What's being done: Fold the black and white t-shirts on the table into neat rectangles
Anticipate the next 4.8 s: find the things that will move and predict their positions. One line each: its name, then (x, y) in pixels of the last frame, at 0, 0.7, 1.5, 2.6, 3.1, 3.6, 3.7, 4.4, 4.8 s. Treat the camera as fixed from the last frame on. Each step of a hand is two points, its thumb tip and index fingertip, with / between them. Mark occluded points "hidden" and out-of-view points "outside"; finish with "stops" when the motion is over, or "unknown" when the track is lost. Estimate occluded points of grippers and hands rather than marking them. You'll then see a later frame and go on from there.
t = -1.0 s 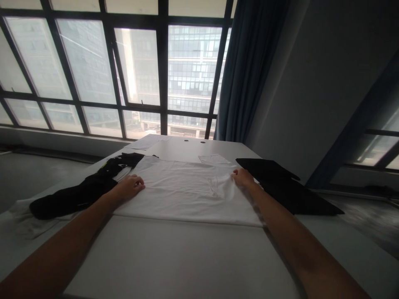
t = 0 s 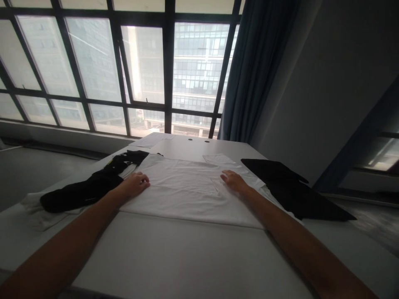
white t-shirt: (190, 186) (189, 183) (191, 185) (195, 187) (194, 187) (195, 195) (193, 193) (185, 197) (184, 201)
left hand: (149, 183)/(148, 183) (148, 182)/(147, 178) (137, 178)/(135, 176) (130, 185)/(128, 181) unknown
right hand: (221, 174)/(221, 172) (235, 182)/(236, 178) (257, 193)/(259, 189) (269, 201)/(280, 208) (281, 200)/(282, 195) (273, 195)/(279, 193) (256, 186)/(260, 183) (221, 163)/(224, 166) (220, 166)/(220, 159)

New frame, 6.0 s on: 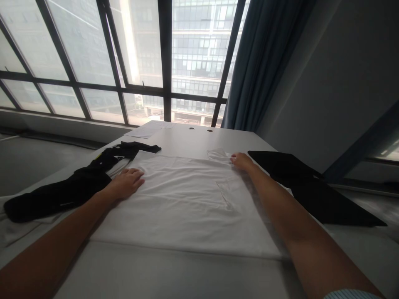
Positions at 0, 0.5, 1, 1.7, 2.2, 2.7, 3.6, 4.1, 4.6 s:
white t-shirt: (187, 194) (187, 194) (196, 205) (202, 206) (205, 205) (202, 205) (200, 208) (199, 205) (198, 203)
left hand: (143, 180)/(144, 175) (143, 180)/(143, 175) (142, 177)/(139, 164) (145, 176)/(151, 168) (150, 170)/(156, 165) (140, 161)/(140, 161) unknown
right hand: (231, 159)/(232, 157) (226, 161)/(223, 156) (262, 204)/(258, 194) (281, 225)/(266, 208) (290, 197)/(285, 196) (288, 212)/(272, 199) (276, 214)/(283, 210) (313, 235)/(312, 234) (274, 197)/(277, 191)

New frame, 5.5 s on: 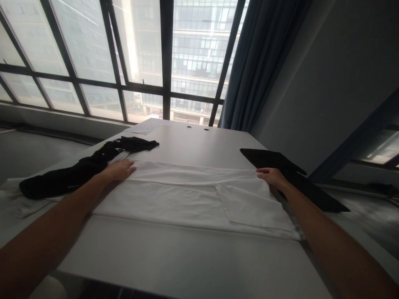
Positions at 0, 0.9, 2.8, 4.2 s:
white t-shirt: (190, 193) (187, 178) (184, 175) (189, 177)
left hand: (135, 169)/(133, 162) (132, 145)/(129, 145) unknown
right hand: (257, 174)/(256, 171) (250, 157)/(249, 154) (263, 187)/(263, 184) (257, 184)/(252, 184)

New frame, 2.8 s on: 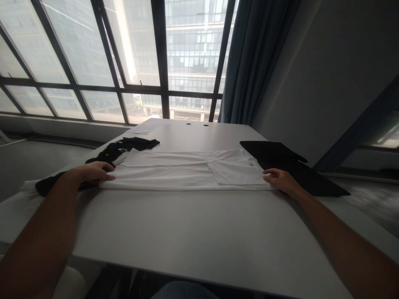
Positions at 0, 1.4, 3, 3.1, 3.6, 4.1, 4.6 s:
right hand: (263, 176)/(263, 174) (256, 174)/(252, 175) (244, 163)/(245, 166) (242, 157)/(244, 156) (239, 151)/(241, 151) (223, 154)/(224, 152) (217, 175)/(214, 169)

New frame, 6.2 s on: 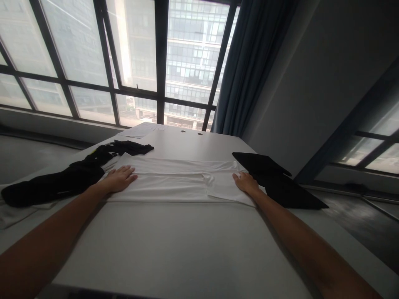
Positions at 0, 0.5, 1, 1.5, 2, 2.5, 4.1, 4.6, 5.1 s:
white t-shirt: (184, 179) (183, 182) (181, 170) (170, 172) (171, 172) (190, 190) (205, 186) stops
left hand: (135, 175)/(134, 168) (135, 176)/(134, 169) (140, 189)/(134, 177) (132, 172)/(129, 174) (128, 167)/(127, 165) (154, 217)/(163, 207) (184, 189)/(178, 191) unknown
right hand: (234, 173)/(238, 174) (230, 168)/(233, 168) (221, 130)/(226, 127) (183, 177)/(182, 173) (179, 186)/(177, 189) (222, 196)/(219, 198) (226, 193)/(230, 200) (230, 204)/(233, 207) (233, 205)/(248, 214)

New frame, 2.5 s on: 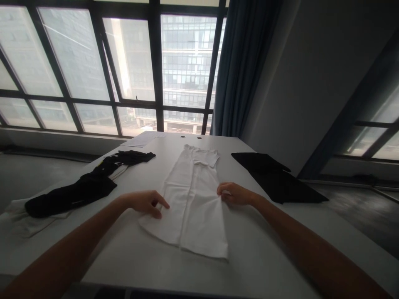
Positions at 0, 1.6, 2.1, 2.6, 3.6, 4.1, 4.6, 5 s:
white t-shirt: (192, 193) (206, 187) (205, 186) (205, 186) (207, 189) stops
left hand: (160, 219)/(168, 210) (185, 191)/(180, 194) unknown
right hand: (223, 197)/(220, 199) (227, 194)/(231, 200) (231, 203)/(235, 206) (233, 204)/(249, 212) (236, 205)/(253, 215) (233, 204)/(243, 208) (227, 186)/(226, 183) (229, 182)/(227, 178)

